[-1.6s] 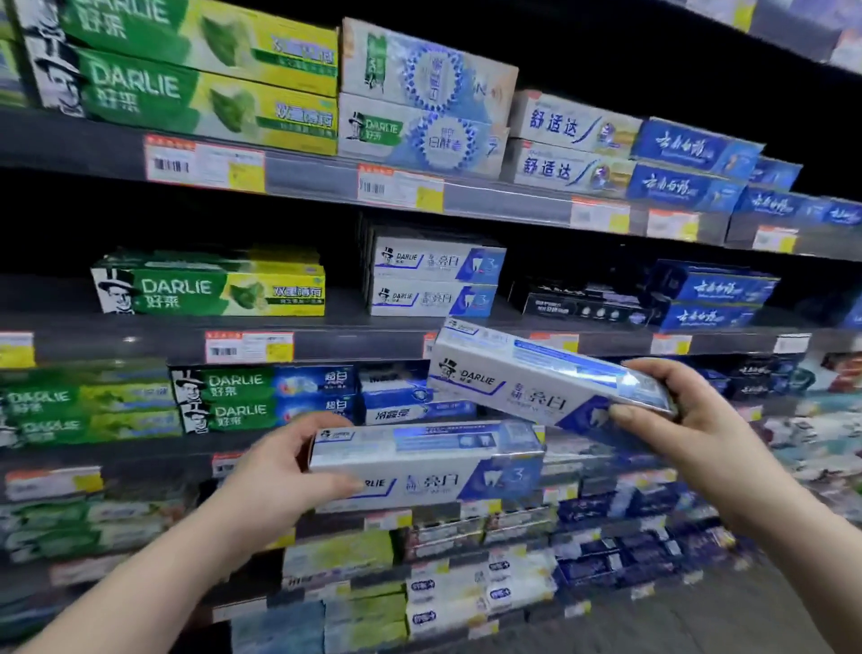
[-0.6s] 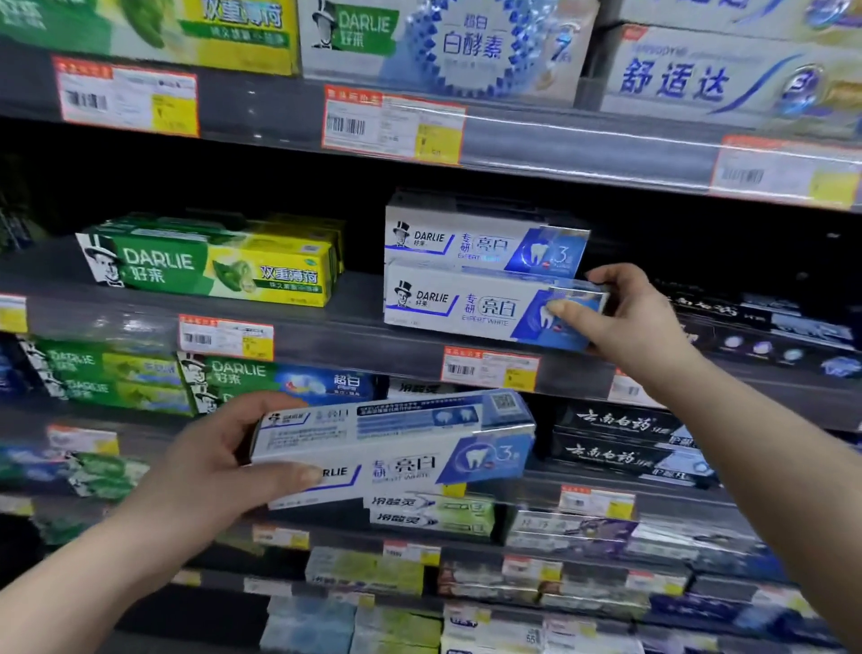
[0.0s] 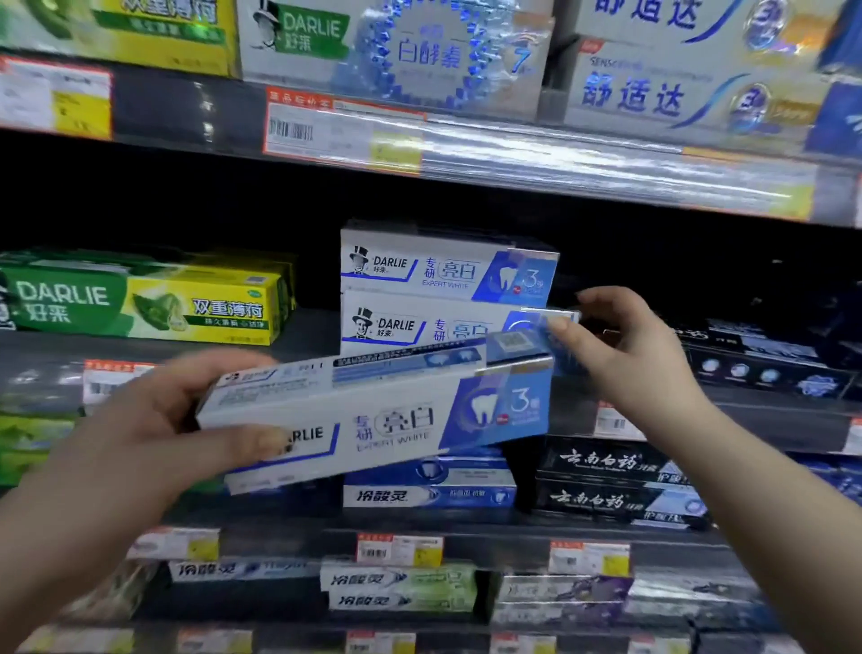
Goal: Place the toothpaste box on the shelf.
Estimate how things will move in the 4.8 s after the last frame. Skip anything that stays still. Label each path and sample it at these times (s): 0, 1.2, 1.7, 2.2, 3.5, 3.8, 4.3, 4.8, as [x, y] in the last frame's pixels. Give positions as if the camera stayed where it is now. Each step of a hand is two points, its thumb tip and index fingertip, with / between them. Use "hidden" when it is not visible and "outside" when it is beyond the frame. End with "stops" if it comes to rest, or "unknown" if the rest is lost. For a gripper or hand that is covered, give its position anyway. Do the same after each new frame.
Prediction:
white and blue Darlie toothpaste box: [455, 328] [452, 335] [452, 335] [452, 335] [455, 327] [450, 336] [449, 344] [447, 348]
white and blue Darlie toothpaste box: [380, 411] [442, 221] [459, 200] [454, 204] [457, 212] stops
left hand: [289, 493]/[290, 371] [375, 201]/[374, 166] unknown
right hand: [549, 317]/[571, 293] [550, 257]/[540, 228] [546, 243]/[543, 222] [542, 246]/[537, 224] [523, 352]/[530, 333] [518, 359]/[528, 349] [529, 359]/[517, 343] [551, 274]/[572, 248]

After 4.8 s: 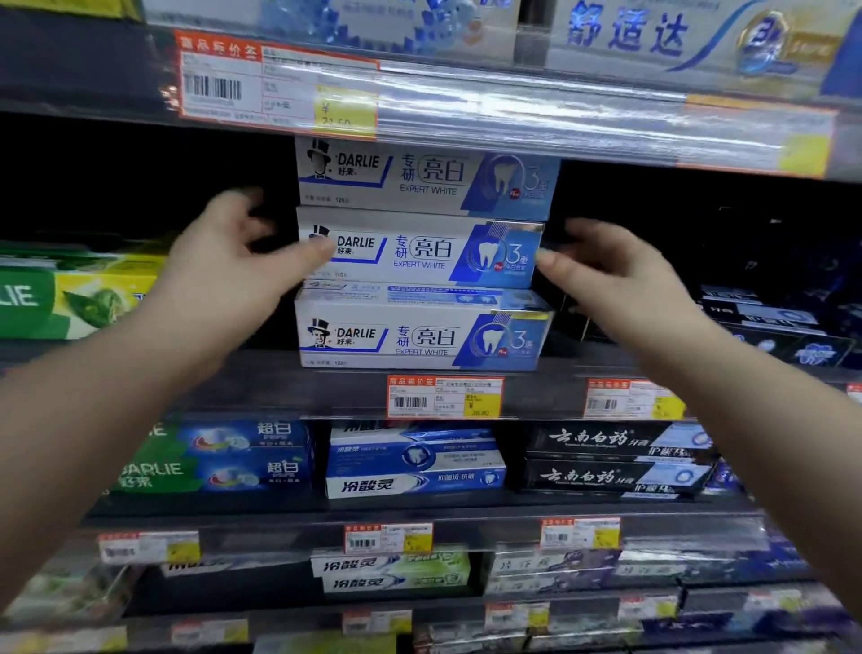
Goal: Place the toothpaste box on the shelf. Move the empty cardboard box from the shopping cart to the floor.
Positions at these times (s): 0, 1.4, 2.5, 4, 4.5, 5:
white and blue Darlie toothpaste box: [426, 179] [426, 259] [432, 259] [450, 259] hidden hidden
left hand: [344, 238]/[269, 190] [321, 265]/[325, 227] [330, 293]/[333, 269] outside unknown
right hand: [534, 248]/[557, 217] [531, 293]/[526, 260] [535, 306]/[521, 280] outside/[336, 616] unknown

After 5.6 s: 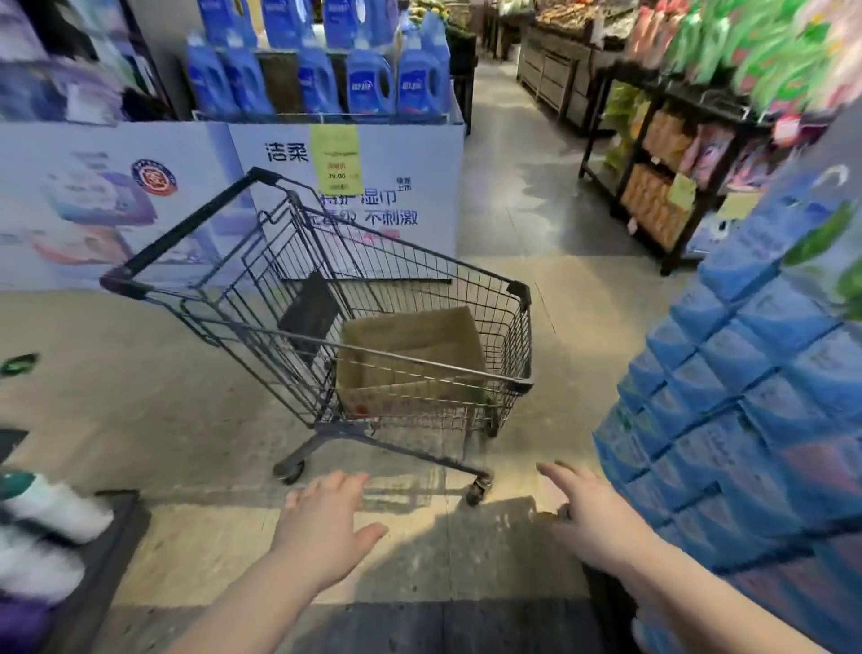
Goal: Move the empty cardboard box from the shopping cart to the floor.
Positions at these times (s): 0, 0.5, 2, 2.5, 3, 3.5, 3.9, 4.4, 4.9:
open empty cardboard box: [411, 360] [411, 360] [411, 366] [412, 342] [417, 283] [476, 302] [518, 474] outside hidden
left hand: [389, 516]/[369, 463] [366, 324]/[353, 298] [366, 365]/[335, 344] [359, 334]/[329, 314] [364, 268]/[339, 243] [436, 248]/[426, 216] [491, 373]/[515, 318] outside unknown
right hand: [537, 512]/[533, 455] [461, 327]/[466, 302] [464, 349]/[479, 337] [464, 322]/[481, 315] [485, 267]/[515, 257] [549, 326]/[591, 339] [563, 628]/outside unknown

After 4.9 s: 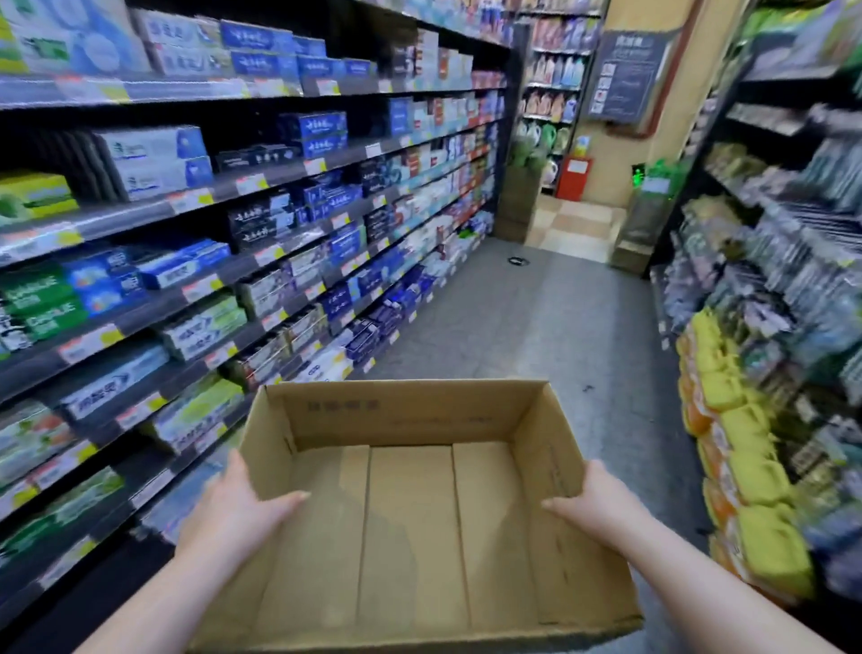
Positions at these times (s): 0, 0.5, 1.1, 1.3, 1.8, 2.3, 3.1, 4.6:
open empty cardboard box: [415, 515] [496, 370] [560, 291] [563, 271] [574, 233] [613, 214] [624, 193] [620, 245]
left hand: [307, 483]/[226, 438] [430, 339]/[391, 311] [510, 270]/[482, 258] [518, 254]/[491, 245] [540, 219]/[519, 211] [583, 203]/[564, 196] [600, 184]/[589, 180] [604, 238]/[596, 237]
right hand: [539, 495]/[574, 470] [580, 382]/[613, 380] [619, 294]/[642, 295] [618, 271]/[637, 272] [616, 236]/[634, 239] [649, 218]/[663, 220] [653, 196]/[664, 199] [640, 250]/[647, 255]

